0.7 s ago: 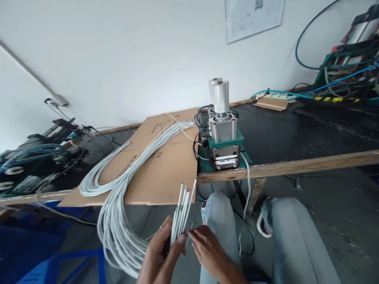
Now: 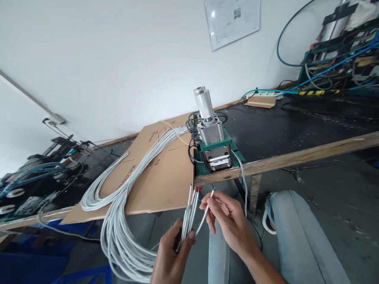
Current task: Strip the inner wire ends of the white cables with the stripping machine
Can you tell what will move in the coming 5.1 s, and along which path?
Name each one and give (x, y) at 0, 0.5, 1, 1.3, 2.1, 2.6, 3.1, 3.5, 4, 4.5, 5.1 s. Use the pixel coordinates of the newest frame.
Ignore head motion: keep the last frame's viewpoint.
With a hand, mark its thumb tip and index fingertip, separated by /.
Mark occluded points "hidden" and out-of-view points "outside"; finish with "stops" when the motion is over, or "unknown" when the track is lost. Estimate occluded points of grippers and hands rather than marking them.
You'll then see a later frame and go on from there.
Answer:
single white cable: (204, 216) (198, 261) (201, 265) (204, 262) (205, 264) (201, 265) (194, 266) stops
left hand: (192, 228)/(191, 242) (193, 229)/(193, 244) (194, 239)/(190, 250) (192, 251)/(193, 255) (194, 243)/(192, 251) (197, 239)/(194, 251) (191, 232)/(191, 249) (188, 234)/(188, 254) (191, 230)/(191, 232) (190, 230)/(190, 247) (193, 229)/(194, 241)
right hand: (211, 196)/(204, 204) (194, 239)/(198, 261) (196, 244)/(208, 263) (202, 251)/(205, 268) (200, 245)/(203, 264) (198, 241)/(203, 267) (191, 240)/(195, 268) (191, 240)/(196, 267) (192, 238)/(197, 265) (192, 237)/(197, 264) (193, 236)/(199, 262)

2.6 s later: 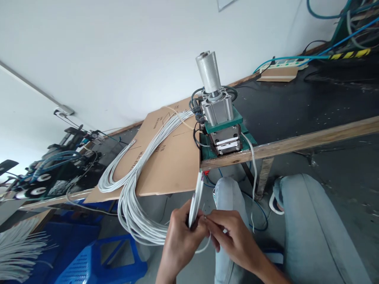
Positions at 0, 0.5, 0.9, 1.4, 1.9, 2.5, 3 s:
single white cable: (208, 241) (201, 242) (201, 242) (202, 243) (202, 242) (203, 241) (205, 229)
left hand: (203, 219)/(201, 229) (198, 213)/(198, 227) (195, 214)/(196, 231) (198, 211)/(198, 212) (197, 211)/(198, 225) (200, 210)/(201, 220) (200, 200)/(198, 213)
right hand: (205, 221)/(210, 242) (198, 220)/(202, 243) (198, 220)/(203, 242) (199, 218)/(204, 240) (199, 217)/(205, 240) (200, 216)/(206, 238) (214, 220)/(203, 213)

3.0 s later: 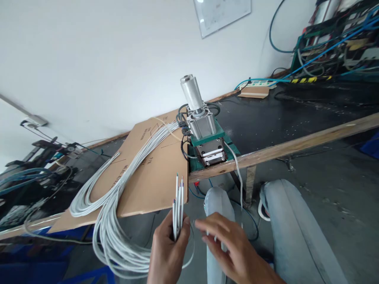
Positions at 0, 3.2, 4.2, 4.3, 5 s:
bundle of white cables: (107, 219) (102, 225) (108, 216) stops
single white cable: hidden hidden (198, 248) (197, 248) (206, 253)
left hand: (188, 216)/(186, 231) (189, 222)/(191, 235) (194, 218)/(192, 231) (193, 218)/(192, 231) (193, 231)/(192, 239)
right hand: (203, 238)/(192, 231) (202, 239)/(196, 243) (194, 230)/(197, 245) (194, 230)/(197, 246) (196, 230)/(199, 243)

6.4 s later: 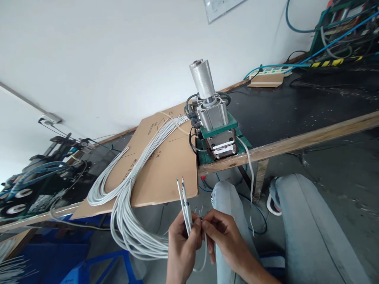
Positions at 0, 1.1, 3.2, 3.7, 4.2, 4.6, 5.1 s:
bundle of white cables: (121, 208) (122, 207) hidden (115, 209) (115, 214) stops
single white cable: (205, 248) (208, 240) (213, 176) (213, 219) (211, 208) hidden hidden
single white cable: hidden hidden hidden hidden hidden (210, 203) (209, 239)
right hand: (202, 221)/(203, 234) (209, 226)/(203, 224) (228, 159)/(218, 152) (225, 199)/(217, 195) (215, 210)/(209, 210) (213, 193)/(210, 200) (205, 220)/(207, 235)

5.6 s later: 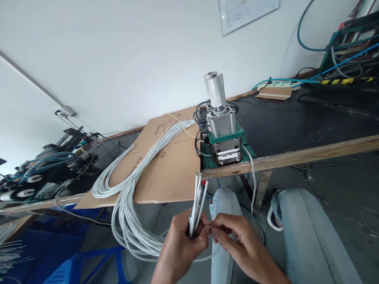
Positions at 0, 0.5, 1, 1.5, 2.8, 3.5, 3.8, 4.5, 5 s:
single white cable: (213, 252) (218, 254) (218, 255) (217, 255) (209, 253) (208, 253) (213, 253) (213, 254) (223, 239)
left hand: (205, 229)/(206, 232) (206, 237)/(210, 238) (206, 232)/(211, 239) (207, 231)/(211, 238) (207, 225)/(202, 237) (206, 221)/(204, 234) (206, 234)/(205, 240) (208, 226)/(204, 237) (196, 205)/(196, 223)
right hand: (209, 226)/(214, 244) (214, 234)/(223, 249) (210, 232)/(219, 249) (210, 231)/(217, 249) (208, 232)/(206, 247) (206, 230)/(206, 247) (212, 235)/(213, 247) (208, 232)/(210, 248) (228, 228)/(215, 223)

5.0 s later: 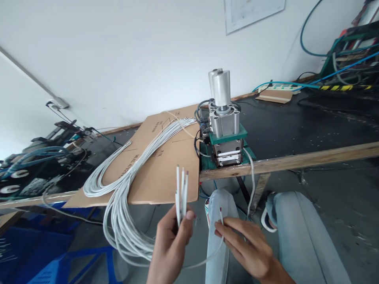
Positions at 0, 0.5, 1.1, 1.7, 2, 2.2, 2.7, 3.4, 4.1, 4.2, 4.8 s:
bundle of white cables: (117, 205) (122, 193) (129, 184) (131, 182) (132, 182) (130, 184) (123, 203) (120, 213) stops
single white cable: (220, 243) (222, 202) (222, 179) (222, 178) (222, 177) (222, 179) (207, 237) hidden hidden hidden hidden
single white cable: hidden hidden hidden hidden hidden hidden hidden (200, 204) (200, 248) (201, 248) (204, 255)
left hand: (194, 208)/(193, 226) (181, 186)/(184, 207) (189, 163)/(194, 183) (189, 164)/(197, 181) (189, 164)/(196, 182) (189, 164)/(195, 182) (177, 231)/(182, 232) (196, 230)/(199, 235) (197, 219)/(197, 231) (197, 220)/(197, 232) (199, 233)/(195, 242)
right hand: (226, 232)/(213, 227) (233, 190)/(227, 180) (231, 166)/(222, 160) (231, 164)/(223, 160) (231, 163)/(223, 161) (231, 166)/(223, 160) (219, 221)/(209, 215) (207, 212)/(202, 209) (197, 232)/(203, 248) (198, 232)/(204, 250) (200, 238)/(203, 254)

